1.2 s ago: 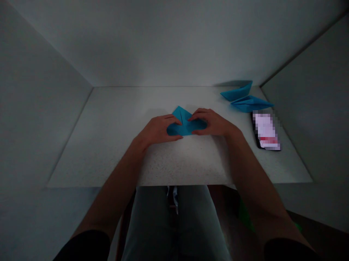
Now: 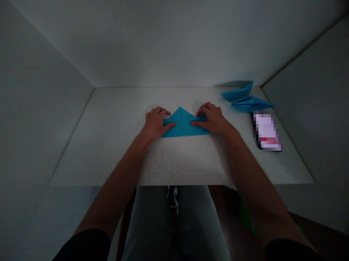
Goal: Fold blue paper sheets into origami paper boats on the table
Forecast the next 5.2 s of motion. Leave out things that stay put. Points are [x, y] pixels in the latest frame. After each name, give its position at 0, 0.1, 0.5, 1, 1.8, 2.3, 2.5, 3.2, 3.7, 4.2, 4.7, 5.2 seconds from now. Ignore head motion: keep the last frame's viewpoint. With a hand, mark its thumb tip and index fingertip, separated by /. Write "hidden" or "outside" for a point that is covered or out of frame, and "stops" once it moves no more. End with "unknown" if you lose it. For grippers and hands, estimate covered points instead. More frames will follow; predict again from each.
blue origami paper boat: [183, 125] [183, 125] [186, 119] [187, 120] [183, 127] [186, 129] [186, 129] [182, 124] [181, 121] [187, 120] [186, 116] [183, 105]
left hand: [174, 124]/[170, 116] [175, 126]/[170, 116] [173, 120]/[169, 113] [179, 140]/[179, 130] [174, 127]/[168, 119] [171, 125]/[175, 124] [174, 127]/[175, 123] [167, 116]/[170, 113] [169, 116]/[171, 114] [171, 122]/[170, 118] [168, 118]/[170, 117] [163, 111]/[164, 110]
right hand: [191, 123]/[196, 117] [191, 123]/[196, 117] [195, 115]/[197, 111] [208, 109]/[199, 108] [186, 131]/[186, 111] [190, 127]/[189, 125] [190, 127]/[188, 122] [190, 137]/[184, 110] [193, 122]/[185, 110] [195, 115]/[193, 110] [196, 115]/[197, 107] [199, 109]/[205, 107]

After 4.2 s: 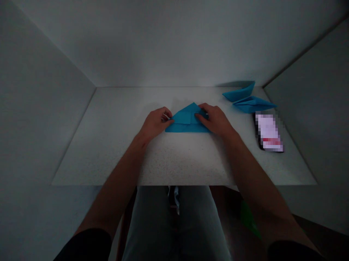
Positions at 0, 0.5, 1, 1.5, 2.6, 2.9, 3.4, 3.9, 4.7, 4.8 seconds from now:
blue origami paper boat: [188, 120] [187, 116] [184, 105] [187, 104] [187, 104] [186, 101] [191, 103] [189, 101] [184, 98] [186, 98]
left hand: [173, 122]/[171, 118] [169, 118]/[171, 117] [165, 111]/[165, 110] [162, 110]/[167, 103] [171, 114]/[170, 110] [169, 105]/[166, 109] [172, 109]/[164, 110] [170, 106]/[159, 110] [164, 100]/[153, 107] [164, 101]/[155, 107]
right hand: [196, 115]/[194, 110] [197, 115]/[199, 107] [200, 109]/[206, 107] [210, 106]/[204, 102] [205, 112]/[207, 106] [208, 106]/[214, 108] [201, 114]/[203, 109] [204, 109]/[203, 101] [201, 112]/[204, 113] [202, 109]/[205, 111]

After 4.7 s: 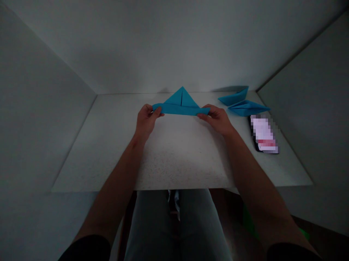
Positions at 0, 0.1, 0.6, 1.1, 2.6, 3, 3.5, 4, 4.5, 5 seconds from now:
blue origami paper boat: [181, 104] [182, 103] [182, 106] [184, 101] [183, 105] [185, 107] [184, 109] [182, 118] [180, 125] [183, 127]
left hand: [162, 106]/[151, 113] [162, 107]/[153, 113] [162, 108]/[153, 105] [166, 112]/[162, 111] [170, 116]/[162, 111] [167, 115]/[162, 114] [172, 119]/[166, 115] [179, 127]/[170, 115] [171, 120]/[171, 118] [174, 132]/[176, 125]
right hand: [197, 116]/[200, 117] [198, 113]/[202, 115] [198, 118]/[198, 114] [204, 110]/[211, 97] [201, 110]/[201, 100] [198, 111]/[199, 101] [197, 108]/[198, 105] [194, 115]/[190, 112] [190, 120]/[187, 110] [192, 129]/[187, 121]

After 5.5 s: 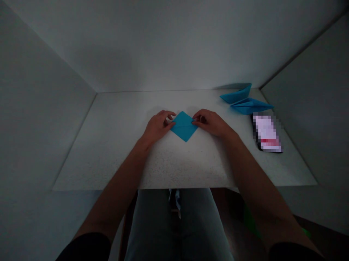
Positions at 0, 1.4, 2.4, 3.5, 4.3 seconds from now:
blue origami paper boat: [184, 126] [191, 112] [186, 119] [182, 124] [183, 120]
left hand: [173, 123]/[176, 117] [182, 126]/[181, 113] [180, 123]/[174, 122] [175, 126]/[176, 114] [178, 116]/[175, 116]
right hand: [193, 122]/[193, 120] [201, 107]/[206, 108] [195, 112]/[198, 113] [189, 121]/[181, 116] [192, 116]/[190, 111]

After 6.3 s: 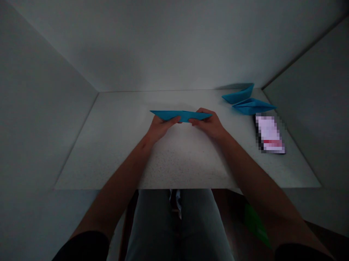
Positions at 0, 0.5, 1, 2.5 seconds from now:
blue origami paper boat: [182, 116] [180, 111] [178, 110] [180, 108]
left hand: [180, 116]/[176, 116] [159, 102]/[162, 109] [156, 100]/[160, 106] [151, 100]/[161, 102]
right hand: [188, 121]/[196, 120] [190, 119]/[197, 118] [193, 114]/[196, 117] [194, 121]/[193, 121]

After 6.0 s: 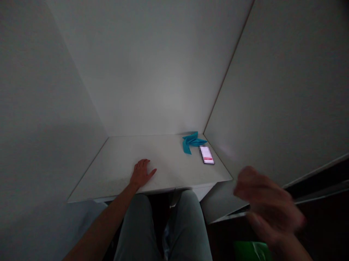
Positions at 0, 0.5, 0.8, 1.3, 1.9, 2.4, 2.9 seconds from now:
left hand: [153, 168]/[150, 161] [153, 169]/[149, 162] [153, 169]/[150, 162] [153, 170]/[150, 162] [153, 169]/[150, 162] [153, 170]/[151, 162] [154, 171]/[157, 159]
right hand: [236, 202]/[229, 191] [187, 155]/[189, 151] [187, 154]/[187, 152] [186, 154]/[186, 155] [186, 155]/[185, 156] [186, 156]/[185, 156] [184, 154]/[184, 155]

